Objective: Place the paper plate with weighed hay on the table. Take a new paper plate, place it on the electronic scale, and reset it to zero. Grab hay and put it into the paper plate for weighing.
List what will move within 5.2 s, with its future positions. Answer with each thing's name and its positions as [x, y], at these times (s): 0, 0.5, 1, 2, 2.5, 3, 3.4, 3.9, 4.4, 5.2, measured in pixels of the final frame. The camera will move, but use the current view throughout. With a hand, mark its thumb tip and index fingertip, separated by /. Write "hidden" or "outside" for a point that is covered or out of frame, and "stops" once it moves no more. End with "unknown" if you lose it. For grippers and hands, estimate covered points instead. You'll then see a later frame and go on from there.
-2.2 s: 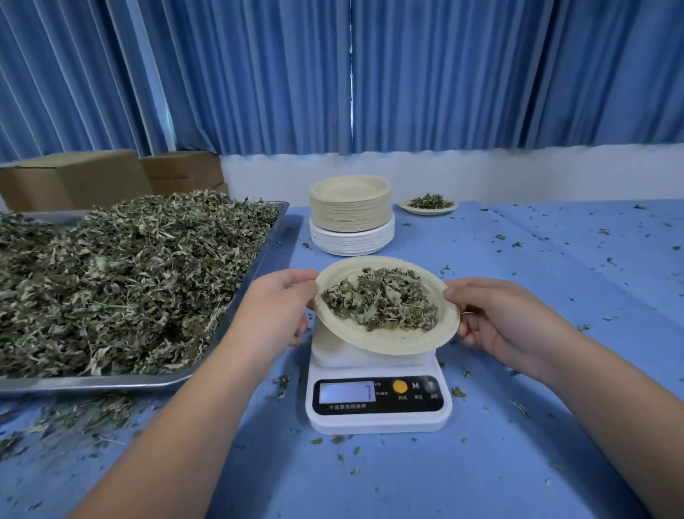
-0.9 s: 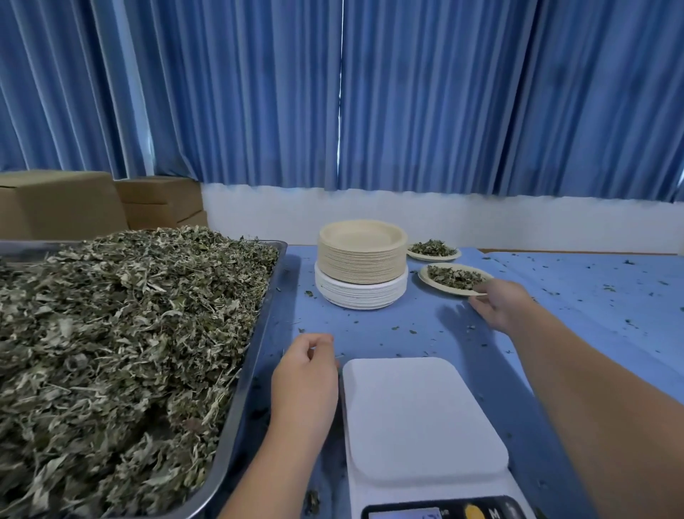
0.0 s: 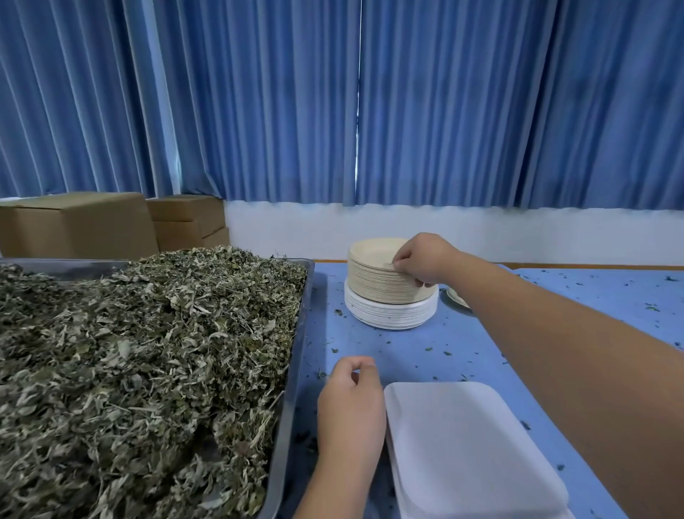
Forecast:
beige paper plate: [386, 254] [397, 238] [458, 395] [491, 460] stops
left hand: [365, 359]/[378, 366] [361, 360]/[375, 360] [339, 337]/[374, 361] [311, 378]/[272, 385] [313, 374]/[266, 387] [275, 352]/[244, 407] [292, 373]/[266, 366] [301, 402]/[262, 435] [296, 442]/[266, 458] [288, 454]/[255, 469]
right hand: [402, 263]/[398, 275] [419, 261]/[413, 262] [556, 423]/[537, 424] [577, 414]/[554, 401] [569, 420]/[546, 407] [565, 417]/[545, 417] [562, 416]/[541, 416] [565, 412]/[545, 414] [569, 420]/[549, 421] [571, 423]/[550, 426]

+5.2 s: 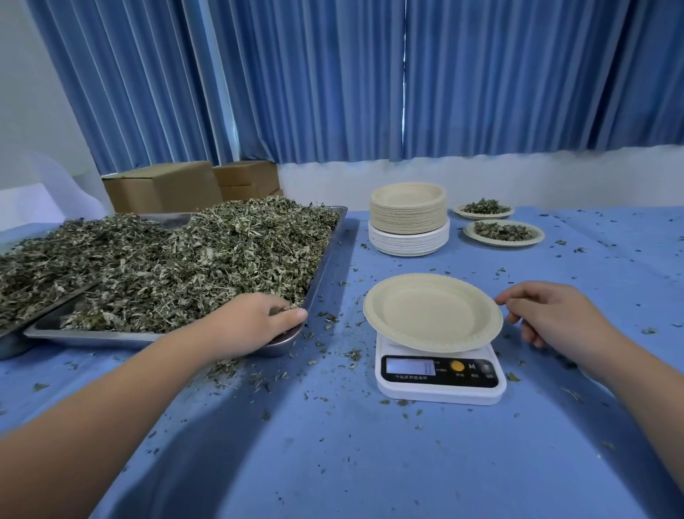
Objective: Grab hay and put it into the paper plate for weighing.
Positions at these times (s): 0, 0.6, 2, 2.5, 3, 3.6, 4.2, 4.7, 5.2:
handful of hay: [278, 311] [264, 279] [428, 312] stops
small handful of hay: hidden hidden hidden hidden [286, 320] [277, 287] [425, 227] [420, 296] [420, 296]
left hand: [306, 307]/[290, 322] [293, 243]/[292, 256] [327, 279]/[306, 312] [326, 301]/[295, 318] [314, 315]/[291, 327] [299, 281]/[277, 299] [457, 223]/[434, 235] [398, 254]/[401, 265] [333, 274]/[337, 274]

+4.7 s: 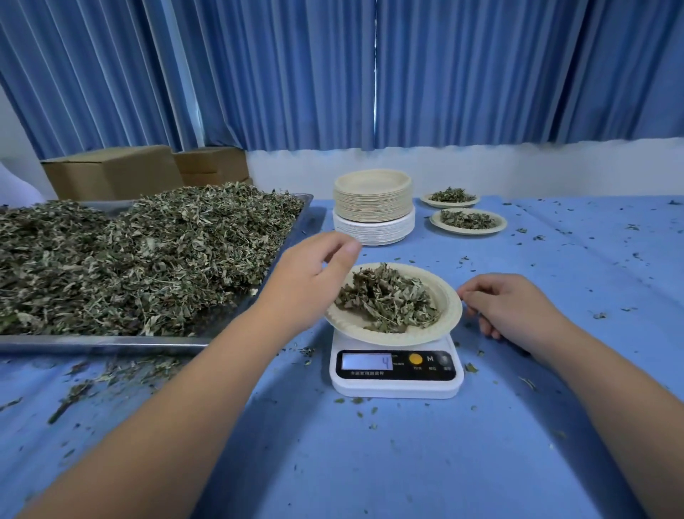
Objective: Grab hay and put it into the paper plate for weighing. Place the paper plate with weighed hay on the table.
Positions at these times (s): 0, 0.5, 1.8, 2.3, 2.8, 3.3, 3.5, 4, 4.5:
beige paper plate: [393, 304] [393, 304] [393, 304] [400, 301] [475, 263] [494, 258] [487, 249] stops
handful of hay: [391, 306] [391, 306] [391, 306] [397, 300] [472, 262] [492, 256] [489, 249] [482, 245] [485, 245]
small handful of hay: [382, 287] [382, 287] [382, 287] [390, 283] [465, 249] hidden hidden hidden hidden
left hand: [354, 242]/[359, 254] [288, 264]/[293, 264] [282, 245]/[295, 245] [340, 264]/[328, 296] [328, 247]/[343, 259] [329, 256]/[340, 264] [330, 254]/[340, 262] [326, 250]/[336, 257] [330, 262]/[333, 260]
right hand: [468, 294]/[456, 301] [470, 295]/[457, 301] [467, 287]/[450, 292] [453, 293]/[444, 295] [525, 274]/[519, 270] [531, 283]/[531, 281] [516, 270]/[524, 266] [508, 258]/[522, 255] [455, 254]/[453, 259]

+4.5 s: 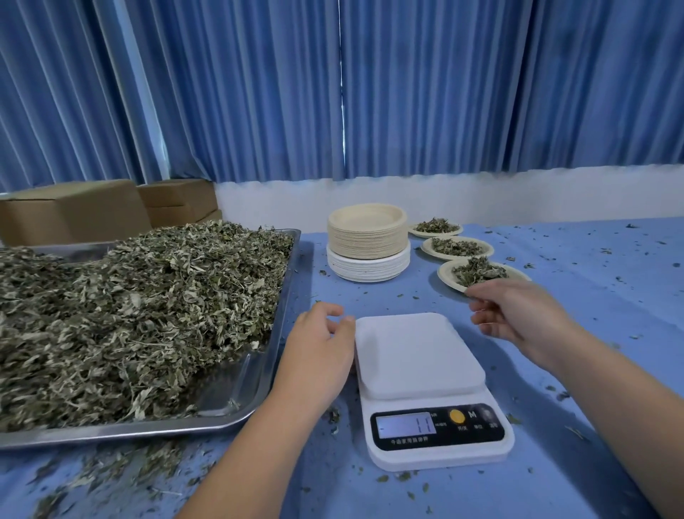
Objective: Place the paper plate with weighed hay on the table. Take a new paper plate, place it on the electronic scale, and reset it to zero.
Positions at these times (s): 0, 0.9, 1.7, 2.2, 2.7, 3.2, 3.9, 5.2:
beige paper plate: [367, 218] [360, 216] [365, 223] [404, 337] [424, 349] [438, 352] stops
handful of hay: hidden hidden hidden hidden hidden hidden [246, 368] [266, 384]
left hand: [347, 310]/[348, 307] [333, 315]/[342, 325] [330, 311]/[339, 324] [326, 312]/[334, 318] [324, 306]/[331, 314] [225, 332]/[187, 335] [260, 339]/[233, 358] [282, 356]/[256, 373]
right hand: [469, 291]/[468, 297] [378, 226]/[373, 235] [392, 240]/[380, 243] [453, 360]/[440, 372] [485, 334]/[470, 346] [501, 314]/[487, 318] [520, 419]/[546, 440] [505, 393]/[536, 417]

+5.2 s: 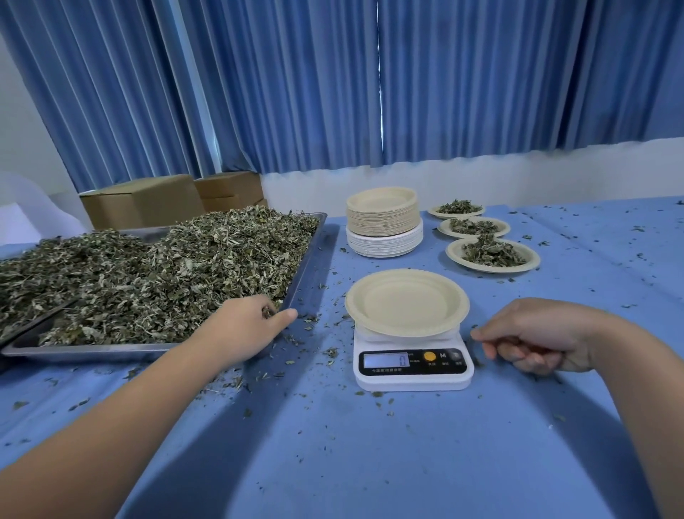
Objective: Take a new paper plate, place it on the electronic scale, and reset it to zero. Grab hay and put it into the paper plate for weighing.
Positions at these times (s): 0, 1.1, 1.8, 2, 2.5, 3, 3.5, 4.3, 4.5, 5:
handful of hay: [268, 311] [319, 235] [405, 297] stops
small handful of hay: hidden hidden hidden hidden hidden hidden [266, 324] [357, 233] [399, 277] [399, 287]
left hand: [292, 306]/[274, 320] [333, 200]/[327, 209] [435, 280]/[427, 258] [379, 263]/[373, 250] [296, 289]/[270, 319] [295, 297]/[277, 314] [293, 327]/[259, 348] [384, 224]/[362, 255] [421, 237]/[406, 255] [314, 252]/[326, 252]
right hand: [471, 341]/[493, 359] [479, 313]/[484, 332] [474, 314]/[480, 333] [475, 313]/[482, 334] [476, 314]/[482, 335] [476, 315]/[481, 335] [478, 315]/[482, 335] [476, 311]/[479, 332] [474, 309]/[477, 330] [471, 309]/[475, 330]

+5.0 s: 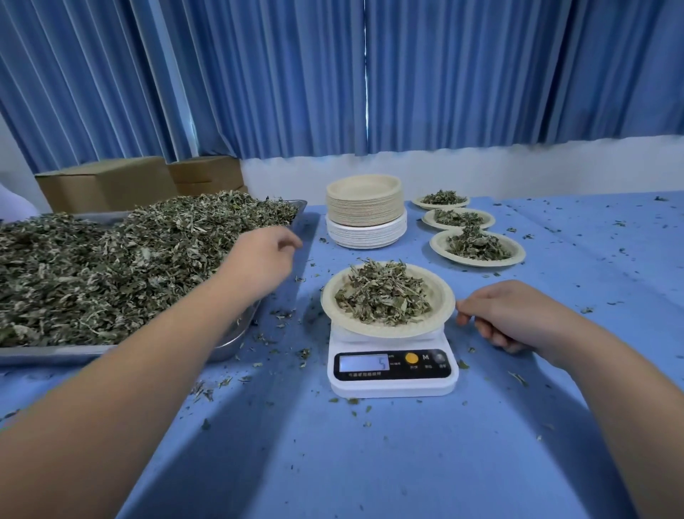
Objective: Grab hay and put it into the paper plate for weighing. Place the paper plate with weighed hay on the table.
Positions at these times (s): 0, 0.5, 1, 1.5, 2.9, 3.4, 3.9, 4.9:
beige paper plate: [388, 300] [388, 300] [388, 300] [388, 300] [483, 284] [514, 295] [517, 297] hidden
handful of hay: [383, 296] [383, 296] [383, 296] [383, 296] [478, 278] [510, 290] [511, 293] hidden
small handful of hay: [379, 281] [379, 281] [379, 281] [379, 281] [477, 268] [507, 280] [509, 282] hidden
left hand: [288, 242]/[301, 242] [244, 292]/[259, 256] [251, 280]/[263, 260] [317, 264]/[328, 256] [320, 273]/[330, 264] [322, 276]/[329, 268] [324, 277]/[333, 274] [314, 289]/[320, 289]
right hand: [456, 306]/[460, 329] [455, 305]/[458, 327] [454, 306]/[458, 328] [457, 309]/[458, 327] [545, 299]/[540, 306] [585, 309]/[583, 312] [595, 295]/[594, 304] [366, 196]/[362, 194]

